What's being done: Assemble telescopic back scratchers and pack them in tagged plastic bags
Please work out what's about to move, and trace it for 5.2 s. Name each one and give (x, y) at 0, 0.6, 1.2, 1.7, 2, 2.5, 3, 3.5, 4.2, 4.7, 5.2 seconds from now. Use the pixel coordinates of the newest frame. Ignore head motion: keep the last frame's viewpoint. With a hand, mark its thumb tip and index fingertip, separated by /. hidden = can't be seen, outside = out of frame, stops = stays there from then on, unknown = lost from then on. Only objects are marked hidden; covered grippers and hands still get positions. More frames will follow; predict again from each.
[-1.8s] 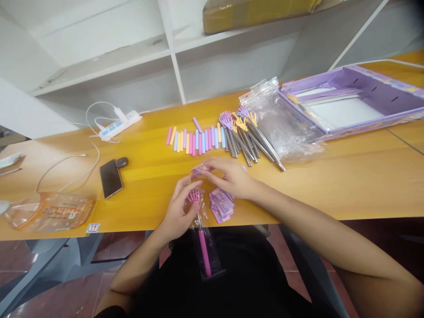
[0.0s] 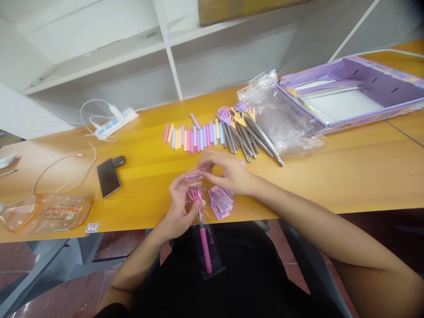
pink paper tag: (194, 174) (194, 175) (195, 176) (197, 178) (197, 178) (195, 180) (194, 183) (194, 180) (195, 176) stops
left hand: (200, 202)/(186, 176) (200, 203)/(187, 176) (201, 201)/(194, 173) (200, 197)/(202, 177) (200, 198)/(196, 174) (199, 199)/(185, 173) (199, 201)/(188, 177) (195, 201)/(184, 177) (193, 197)/(200, 184) (192, 199)/(191, 181) (193, 197)/(197, 184)
right hand: (202, 173)/(198, 172) (200, 176)/(193, 174) (203, 166)/(196, 170) (201, 168)/(194, 171) (202, 167)/(195, 170) (203, 175)/(196, 178) (197, 181)/(195, 182) (196, 181)/(197, 180) (201, 181)/(198, 179) (196, 182)/(202, 182) (194, 181)/(200, 182)

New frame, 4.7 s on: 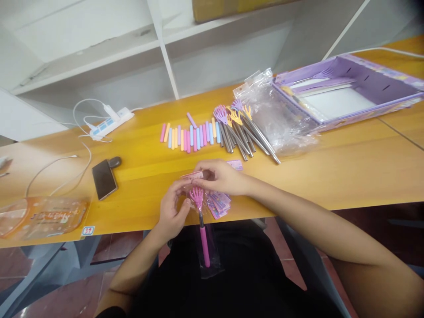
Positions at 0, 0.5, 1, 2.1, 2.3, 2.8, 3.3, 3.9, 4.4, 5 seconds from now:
bagged pink back scratcher: (202, 225) (201, 225) (198, 225) (280, 116) (294, 98) stops
pink paper tag: (192, 177) (191, 176) (181, 179) (265, 89) (278, 75) stops
pink handle sleeve: (163, 133) (163, 133) (163, 133) (163, 133) (163, 133) (163, 133) (162, 134) (160, 139) (154, 135) (182, 185)
telescopic back scratcher with pink claw: hidden hidden hidden hidden hidden hidden hidden hidden (224, 129) (265, 138)
left hand: (189, 199)/(188, 182) (190, 197)/(194, 184) (188, 202)/(183, 184) (195, 210)/(204, 203) (195, 200)/(204, 199) (155, 144)/(158, 139) (160, 141)/(162, 144) (158, 144)/(156, 137) (152, 136)/(155, 138) (174, 189)/(181, 191)
right hand: (193, 182)/(199, 182) (190, 181)/(197, 182) (192, 248)/(205, 238) unknown

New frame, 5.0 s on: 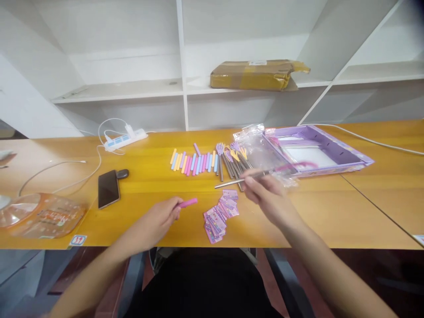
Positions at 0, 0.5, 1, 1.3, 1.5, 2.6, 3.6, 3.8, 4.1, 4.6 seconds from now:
pink handle sleeve: (186, 204) (192, 216) (192, 216) (196, 226) (197, 227) (194, 221) (192, 224) (192, 223) (193, 223) (184, 210)
telescopic back scratcher with pink claw: (260, 175) (245, 212) (244, 218) (246, 219) (248, 220) (231, 216) (222, 223) (221, 223) (221, 223) (207, 198)
left hand: (182, 206)/(185, 209) (191, 218)/(199, 214) (188, 221)/(199, 213) (193, 231)/(204, 222) (194, 232)/(205, 224) (191, 226)/(200, 219) (193, 231)/(201, 223) (194, 230)/(200, 223) (193, 229)/(200, 223) (184, 215)/(191, 207)
right hand: (244, 176)/(239, 179) (241, 204)/(234, 209) (244, 210)/(234, 217) (246, 207)/(239, 220) (246, 207)/(239, 221) (259, 201)/(242, 214) (227, 218)/(212, 228) (225, 217)/(210, 228) (222, 218)/(209, 229) (227, 207)/(228, 188)

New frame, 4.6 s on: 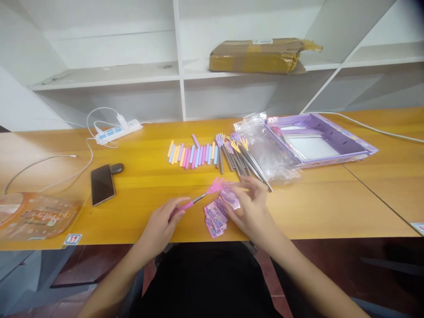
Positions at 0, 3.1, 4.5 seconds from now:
pink handle sleeve: (184, 208) (149, 220) (197, 219)
telescopic back scratcher with pink claw: (207, 193) (259, 213) (219, 216)
left hand: (184, 210)/(190, 202) (152, 223)/(150, 222) (200, 222)/(196, 221)
right hand: (229, 202)/(230, 181) (340, 210)/(338, 207) (231, 218)/(225, 215)

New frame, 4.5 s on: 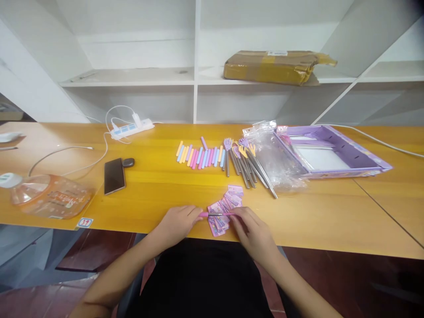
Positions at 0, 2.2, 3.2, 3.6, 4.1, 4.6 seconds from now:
pink handle sleeve: (200, 215) (148, 199) (199, 205) (177, 205) (148, 205) (149, 201)
telescopic back scratcher with pink claw: (223, 214) (256, 203) (218, 205) (217, 208) (250, 208) (248, 206)
left hand: (203, 218)/(199, 217) (150, 200)/(154, 200) (199, 208)/(203, 202) (201, 211)/(199, 210) (147, 202)/(151, 202) (153, 202)/(149, 202)

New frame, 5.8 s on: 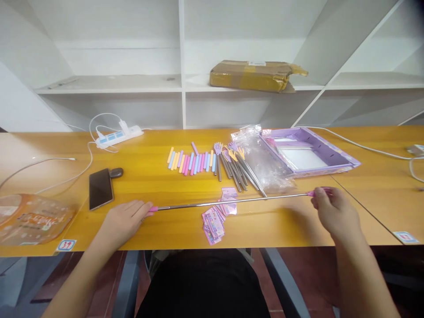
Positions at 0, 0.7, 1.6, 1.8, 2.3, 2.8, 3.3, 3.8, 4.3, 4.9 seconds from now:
pink handle sleeve: (151, 209) (191, 208) (191, 211) (190, 209) (195, 208) (199, 216) (240, 217) hidden hidden hidden
telescopic back scratcher with pink claw: (240, 201) (210, 203) (211, 206) (210, 204) (207, 193) (205, 191) (270, 186) (206, 215) stops
clear plastic bag: hidden hidden (262, 159) (266, 160) (219, 164) (184, 191) (150, 186) (133, 189) (144, 190) (146, 190)
left hand: (153, 211)/(151, 211) (194, 210)/(191, 208) (193, 212)/(191, 214) (192, 211)/(191, 212) (201, 224)/(207, 217) (215, 232)/(216, 234) (194, 212)/(193, 221) (177, 199)/(178, 207) (184, 203)/(185, 206) (193, 211)/(193, 208)
right hand: (315, 189)/(313, 194) (224, 198)/(223, 199) (272, 168)/(277, 162) (287, 161)/(287, 162) (247, 200)/(246, 202) (215, 215)/(206, 206) (258, 199)/(245, 205) (215, 220)/(210, 216) (215, 218)/(211, 214) (215, 217)/(213, 214)

